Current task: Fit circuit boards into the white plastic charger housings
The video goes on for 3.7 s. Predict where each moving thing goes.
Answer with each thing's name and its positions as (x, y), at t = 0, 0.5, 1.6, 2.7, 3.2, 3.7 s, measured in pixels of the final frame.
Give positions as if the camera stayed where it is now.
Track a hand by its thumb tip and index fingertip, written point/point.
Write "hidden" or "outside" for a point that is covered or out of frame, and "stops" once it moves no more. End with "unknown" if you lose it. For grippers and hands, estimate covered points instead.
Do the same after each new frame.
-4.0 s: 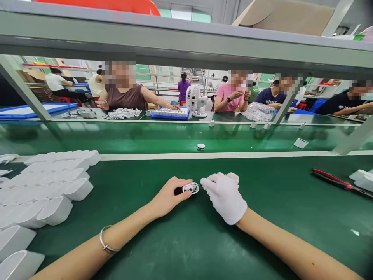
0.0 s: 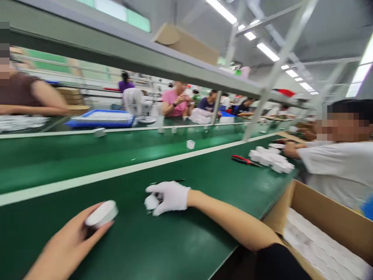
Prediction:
white plastic charger housing: (102, 215) (106, 224) (104, 226) outside outside (109, 254)
left hand: (116, 218)/(112, 207) (107, 234)/(112, 212) (116, 239)/(111, 213) outside outside/(119, 271) (116, 279)/(128, 212)
right hand: (154, 218)/(145, 193) (157, 205)/(148, 192) (151, 205)/(148, 193) unknown

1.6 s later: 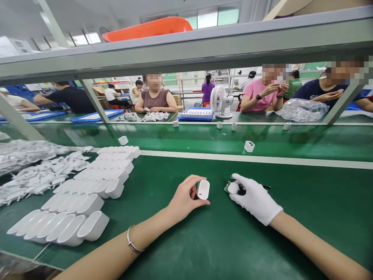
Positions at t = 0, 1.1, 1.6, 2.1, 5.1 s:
white plastic charger housing: (203, 190) (203, 225) (201, 224) (208, 212) hidden
black tweezers: (265, 187) (265, 187) (265, 187) (265, 187) (237, 179)
left hand: (210, 204)/(207, 183) (203, 235)/(208, 230) (204, 234)/(215, 230) (212, 233)/(221, 189) unknown

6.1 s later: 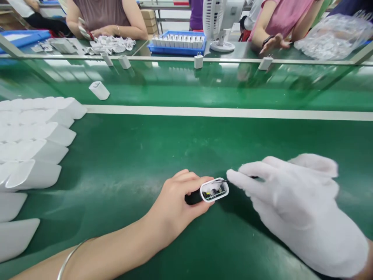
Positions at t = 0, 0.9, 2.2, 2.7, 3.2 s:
white plastic charger housing: (214, 190) (214, 193) hidden (193, 84) (193, 84)
black tweezers: (240, 178) (245, 156) hidden hidden hidden
batch of white plastic charger housings: (29, 152) (29, 152) (29, 152) (29, 152) (22, 165)
left hand: (209, 196)/(221, 186) (216, 210)/(220, 192) unknown
right hand: (252, 173)/(239, 177) (260, 157)/(245, 152) (205, 103)/(211, 82) (59, 104)/(91, 95) (49, 89)/(71, 82)

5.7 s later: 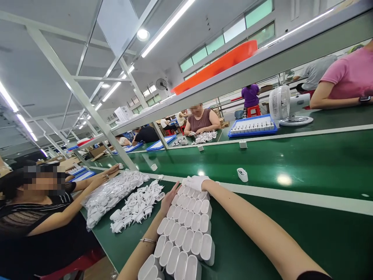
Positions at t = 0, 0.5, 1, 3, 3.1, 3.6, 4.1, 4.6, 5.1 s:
batch of white plastic charger housings: (184, 222) (192, 250) (194, 240) (206, 242) (209, 245) (230, 241) (229, 231) (230, 247) (231, 235)
left hand: (172, 188)/(180, 180) (175, 186)/(182, 182) (176, 189)/(183, 183) (190, 176)/(203, 174) (193, 176)/(206, 175) (204, 176)/(216, 173) (202, 177)/(212, 173) stops

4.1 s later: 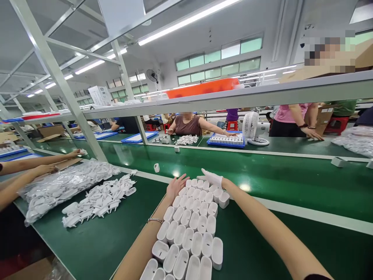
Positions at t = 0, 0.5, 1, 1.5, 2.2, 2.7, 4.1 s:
batch of white plastic charger housings: (191, 222) (189, 234) (192, 224) stops
white plastic charger housing: hidden hidden hidden hidden (257, 277) outside outside
green circuit board with white pad: (235, 188) (235, 188) hidden hidden outside outside hidden
left hand: (177, 176)/(187, 174) (178, 176)/(188, 175) (176, 175)/(187, 174) (183, 175)/(185, 175) outside/(260, 276) outside outside
right hand: (201, 168)/(197, 176) (211, 177)/(211, 176) (201, 175)/(202, 173) (288, 274)/(255, 251) outside outside outside

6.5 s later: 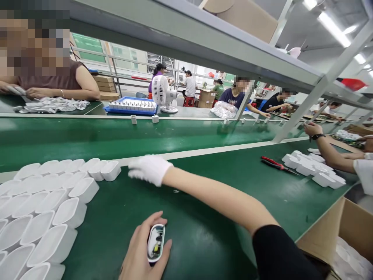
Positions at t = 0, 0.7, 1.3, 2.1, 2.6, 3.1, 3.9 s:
black tweezers: (195, 190) (195, 190) (195, 190) (195, 190) (195, 190) (193, 190) (200, 216)
white plastic charger housing: hidden (156, 250) (149, 262) (155, 263) (170, 231) (174, 241) (179, 238)
green circuit board with white pad: hidden (158, 250) (165, 266) (162, 263) (171, 241) (174, 238) (179, 239)
right hand: (130, 177)/(134, 174) (161, 261)/(156, 232) (173, 265)/(173, 261) (168, 264)/(164, 215) (170, 241)/(165, 218) (190, 197)/(190, 195) (198, 213)/(197, 222)

